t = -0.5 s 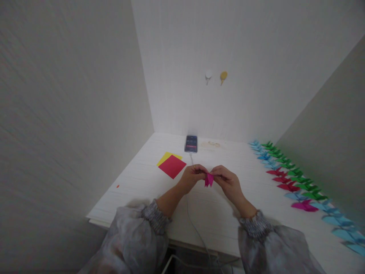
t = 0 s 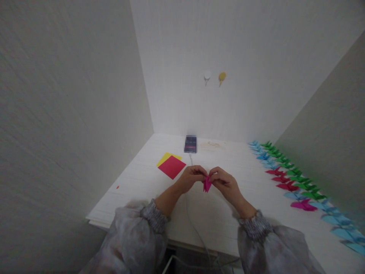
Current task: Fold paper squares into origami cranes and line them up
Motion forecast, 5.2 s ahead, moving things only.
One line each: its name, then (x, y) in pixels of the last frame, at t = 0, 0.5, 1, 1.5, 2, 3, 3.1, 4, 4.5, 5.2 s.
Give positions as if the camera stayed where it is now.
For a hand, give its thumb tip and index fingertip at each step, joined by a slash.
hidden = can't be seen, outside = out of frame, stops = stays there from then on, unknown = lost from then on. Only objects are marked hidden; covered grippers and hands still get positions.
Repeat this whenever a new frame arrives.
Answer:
magenta origami crane: (207, 183) (207, 183) (207, 181) (206, 179) (207, 181) (210, 178) (210, 177) (213, 205) (212, 208) (208, 177)
left hand: (207, 179)/(207, 175) (208, 177)/(204, 171) (208, 176)/(197, 167) (208, 175)/(195, 167) (207, 175)/(196, 168) (205, 171)/(201, 167) (207, 174)/(204, 168) (205, 174)/(204, 171) (210, 182)/(209, 180) (207, 171)/(208, 173)
right hand: (212, 181)/(208, 182) (212, 180)/(208, 182) (213, 175)/(210, 172) (209, 175)/(208, 176) (209, 175)/(209, 178) (211, 173)/(211, 172) (212, 172)/(211, 171) (211, 192)/(212, 190) (213, 206)/(210, 203) (214, 176)/(210, 179)

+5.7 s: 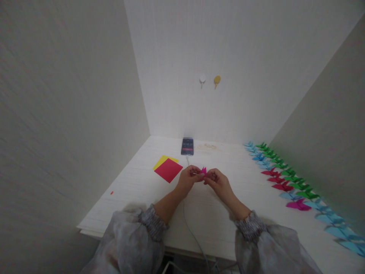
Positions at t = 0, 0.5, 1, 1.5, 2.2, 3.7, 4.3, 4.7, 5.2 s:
left hand: (204, 175)/(200, 172) (205, 176)/(202, 171) (203, 173)/(205, 173) (205, 176)/(200, 167) (206, 178)/(201, 174) (206, 178)/(204, 173) (206, 179)/(206, 177) (206, 179)/(205, 176) (205, 179)/(202, 176)

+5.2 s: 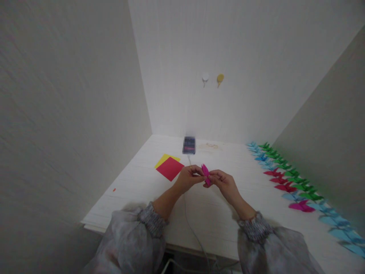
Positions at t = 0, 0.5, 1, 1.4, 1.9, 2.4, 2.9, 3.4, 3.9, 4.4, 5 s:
left hand: (206, 178)/(203, 175) (207, 180)/(204, 178) (207, 177)/(203, 175) (207, 177)/(202, 174) (202, 168)/(201, 165) (208, 176)/(209, 174) (207, 174)/(208, 172) (207, 175)/(204, 169) (208, 175)/(204, 170) (206, 177)/(205, 173) (208, 177)/(203, 172)

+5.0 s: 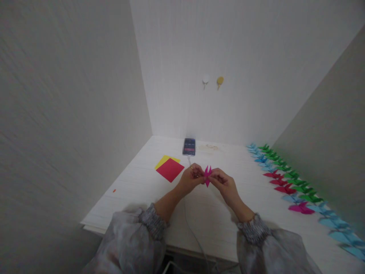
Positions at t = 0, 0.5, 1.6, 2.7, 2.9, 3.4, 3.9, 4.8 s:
magenta origami crane: (208, 176) (207, 177) (207, 176) (208, 186) stops

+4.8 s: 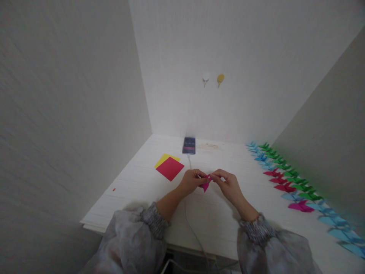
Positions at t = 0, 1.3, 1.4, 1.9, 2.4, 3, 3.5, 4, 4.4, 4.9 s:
magenta origami crane: (206, 183) (207, 187) (207, 186) (206, 185) (207, 186) (206, 184) (206, 183) (205, 182) (206, 182) (206, 172)
left hand: (210, 179)/(207, 178) (211, 182)/(208, 182) (211, 182)/(208, 182) (211, 181)/(208, 181) (211, 182)/(209, 182) (210, 181)/(208, 181) (209, 179)/(206, 179) (207, 177)/(204, 177) (209, 178)/(206, 178) (206, 174)/(209, 169)
right hand: (211, 175)/(210, 179) (210, 176)/(210, 182) (210, 176)/(210, 182) (211, 173)/(211, 172) (209, 175)/(211, 180) (214, 172)/(215, 176) (215, 170)/(216, 175) (215, 170)/(215, 174) (214, 171)/(213, 176) (207, 173)/(207, 172)

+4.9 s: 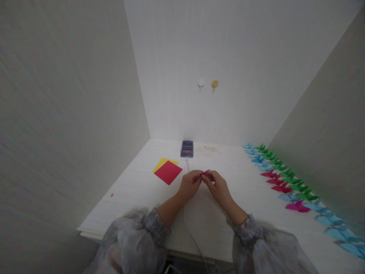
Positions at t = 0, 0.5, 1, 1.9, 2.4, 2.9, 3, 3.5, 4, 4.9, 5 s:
magenta origami crane: (203, 175) (206, 175) (204, 184) (201, 189) (201, 188) (200, 187) (200, 187) (200, 186) (200, 184) (201, 179) (201, 179)
left hand: (203, 177)/(206, 173) (202, 177)/(203, 169) (206, 182)/(206, 182) (208, 185)/(207, 185) (207, 183)/(205, 183) (206, 182)/(205, 183) (206, 182)/(205, 184) (206, 180)/(204, 181) stops
right hand: (204, 177)/(204, 175) (211, 174)/(209, 176) (210, 176)/(208, 175) (210, 183)/(210, 183) (210, 183)/(208, 184) (209, 184)/(206, 183) (209, 184)/(207, 185) (210, 184)/(205, 182) (207, 181)/(203, 180) (207, 179)/(206, 181) (207, 178)/(206, 181)

